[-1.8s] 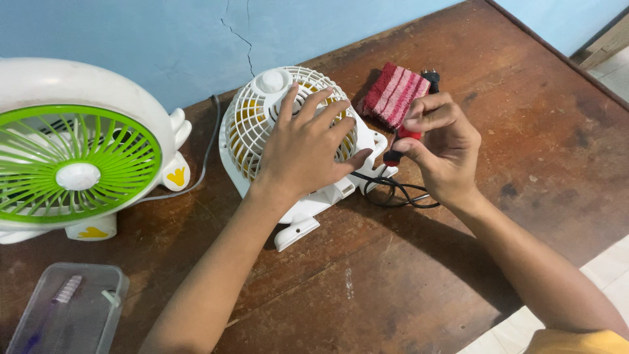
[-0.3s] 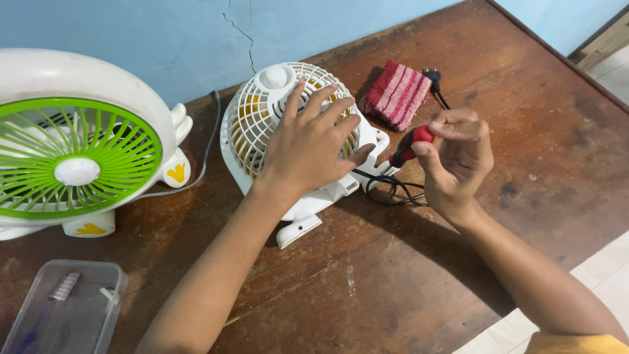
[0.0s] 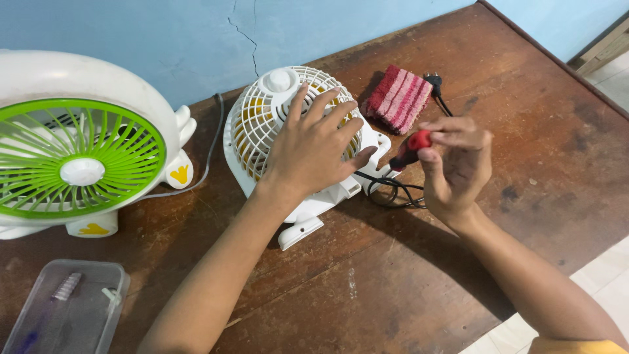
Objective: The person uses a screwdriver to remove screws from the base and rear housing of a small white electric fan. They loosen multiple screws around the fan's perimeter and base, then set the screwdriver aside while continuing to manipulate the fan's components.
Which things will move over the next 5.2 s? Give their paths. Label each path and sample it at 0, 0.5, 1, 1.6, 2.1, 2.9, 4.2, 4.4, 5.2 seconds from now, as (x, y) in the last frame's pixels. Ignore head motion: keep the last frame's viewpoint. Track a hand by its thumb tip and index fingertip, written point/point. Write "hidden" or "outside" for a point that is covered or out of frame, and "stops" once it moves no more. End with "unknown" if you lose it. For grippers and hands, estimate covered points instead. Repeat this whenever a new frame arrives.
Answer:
small white fan with yellow blades: (299, 148) (304, 150) (305, 147) (319, 137) (313, 138) (325, 126) (313, 131) (312, 125) (302, 125)
red and black screwdriver: (406, 154) (409, 155) (414, 157) (445, 210) (441, 217) (439, 210) (434, 205) (437, 198) (430, 186)
left hand: (373, 157)/(358, 124) (281, 75)/(254, 66) (281, 101)/(228, 78) (318, 126)/(262, 39) (364, 148)/(328, 71) (401, 167)/(376, 112) (373, 142)/(340, 81) (374, 141)/(341, 81) (356, 130)/(325, 73)
right hand: (428, 150)/(442, 139) (425, 149)/(442, 137) (424, 152)/(445, 138) (438, 215)/(478, 221) (439, 237)/(452, 226) (425, 221)/(441, 204) (444, 217)/(437, 192) (432, 208)/(440, 190) (418, 189)/(437, 185)

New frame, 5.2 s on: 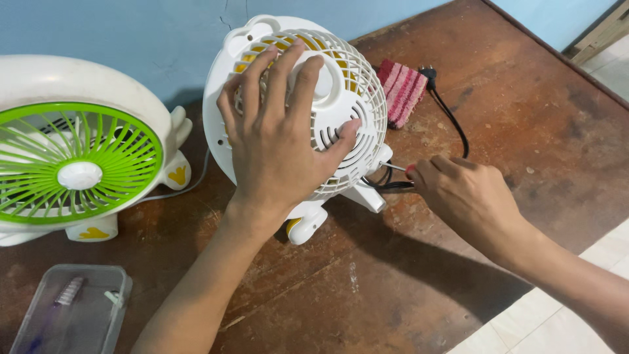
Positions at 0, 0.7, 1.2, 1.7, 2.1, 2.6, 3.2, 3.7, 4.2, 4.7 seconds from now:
small white fan with yellow blades: (297, 120) (293, 124) (294, 124) (295, 118) (297, 122) (319, 134) (325, 150) (318, 151) (312, 150) (311, 151)
red and black screwdriver: (427, 177) (424, 178) (425, 176) (423, 179) (458, 185) (428, 156) (417, 191) (417, 188) (414, 191) (419, 188)
left hand: (351, 122)/(318, 65) (341, 119)/(311, 66) (344, 121)/(311, 66) (346, 127)/(322, 67) (348, 124)/(319, 69) (345, 125)/(316, 70) (318, 115)/(299, 73) (314, 112)/(298, 80) stops
right hand: (415, 180)/(433, 176) (416, 179)/(432, 179) (414, 177)/(427, 167) (417, 176)/(422, 167) (450, 197)/(464, 187) (415, 175)/(408, 157) (405, 200)/(399, 183) (406, 202)/(407, 184) (407, 202)/(405, 187) (402, 208)/(398, 180)

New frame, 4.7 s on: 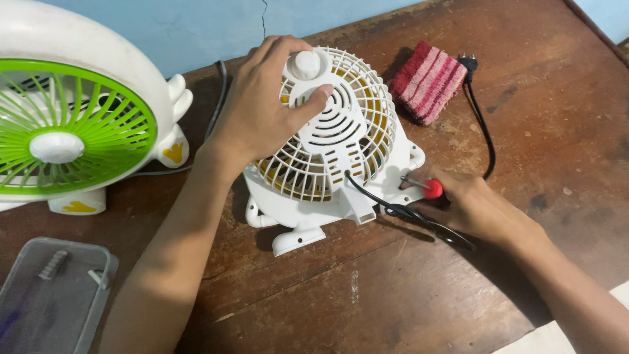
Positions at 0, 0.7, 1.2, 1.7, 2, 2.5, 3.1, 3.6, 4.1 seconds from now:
red and black screwdriver: (438, 192) (439, 182) (484, 148) (515, 154) (457, 173) (447, 184) stops
left hand: (328, 93)/(311, 56) (333, 92)/(337, 44) (402, 219)/(402, 206) (392, 222)/(389, 210) (395, 222)/(391, 210) (396, 224)/(389, 219) (401, 222)/(392, 220) (401, 224)/(389, 231) (400, 225)/(387, 237)
right hand: (417, 211)/(416, 180) (419, 205)/(419, 178) (466, 172)/(490, 128) (515, 160)/(532, 130) (446, 187)/(459, 148) (450, 203)/(457, 159) (453, 186)/(470, 163) (472, 192)/(467, 167) (484, 187)/(471, 167)

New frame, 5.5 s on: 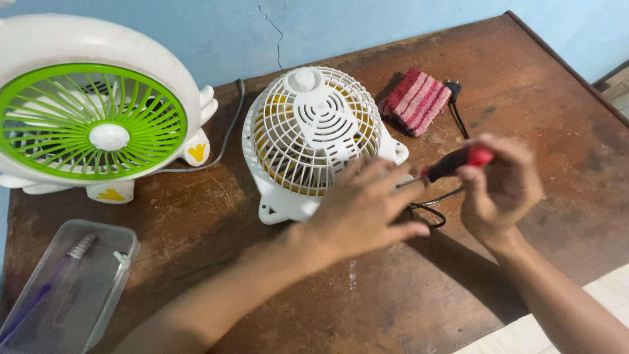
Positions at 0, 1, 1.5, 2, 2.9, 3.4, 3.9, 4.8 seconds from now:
red and black screwdriver: (447, 166) (345, 207) (320, 228) (319, 228) (319, 233) (308, 216) stops
left hand: (426, 228)/(420, 183) (298, 183)/(285, 83) (295, 186)/(281, 83) (297, 186)/(282, 82) (325, 187)/(325, 125) (325, 170)/(322, 120) (321, 165)/(321, 120) (325, 165)/(325, 120)
right hand: (464, 166)/(485, 138) (367, 209)/(360, 173) (331, 240)/(321, 207) (334, 237)/(333, 214) (339, 234)/(316, 216) (311, 218)/(300, 203) (314, 234)/(302, 207) (322, 221)/(301, 200)

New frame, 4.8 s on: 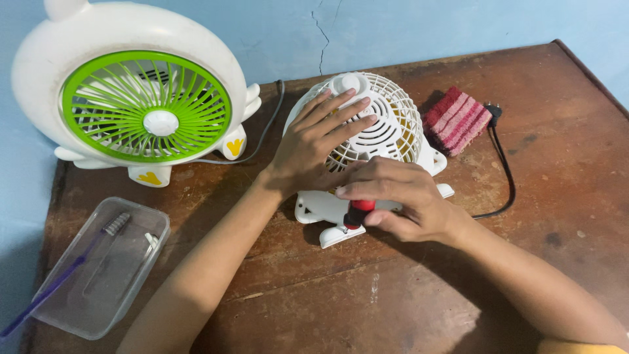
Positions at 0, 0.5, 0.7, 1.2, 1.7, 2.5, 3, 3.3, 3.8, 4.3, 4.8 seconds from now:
right hand: (368, 219)/(347, 196) (362, 235)/(349, 207) (367, 215)/(353, 206) (367, 223)/(377, 200) (373, 213)/(369, 203) (369, 216)/(360, 202) (364, 230)/(362, 206) (359, 224)/(363, 207) (365, 225)/(347, 207) (369, 218)/(350, 209) (362, 229)/(345, 203)

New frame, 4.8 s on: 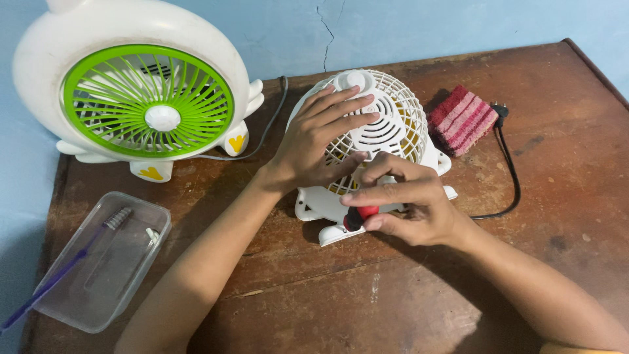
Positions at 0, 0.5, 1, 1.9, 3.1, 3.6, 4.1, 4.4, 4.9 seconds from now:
red and black screwdriver: (359, 215) (360, 209) (361, 216) (355, 222) (366, 218) (383, 216) (436, 228) (449, 227) (447, 229)
left hand: (370, 160)/(377, 119) (364, 150)/(373, 120) (358, 131)/(365, 104) (357, 131)/(364, 103) (350, 132)/(345, 97) (354, 133)/(353, 101) (393, 162)/(380, 117) (403, 173)/(395, 128) (402, 177)/(393, 135)
right hand: (365, 228)/(348, 201) (373, 231)/(370, 189) (356, 240)/(352, 202) (369, 221)/(350, 215) (364, 239)/(364, 200) (386, 222)/(394, 202) (449, 242)/(422, 207) (444, 251)/(434, 215) (441, 250)/(430, 214)

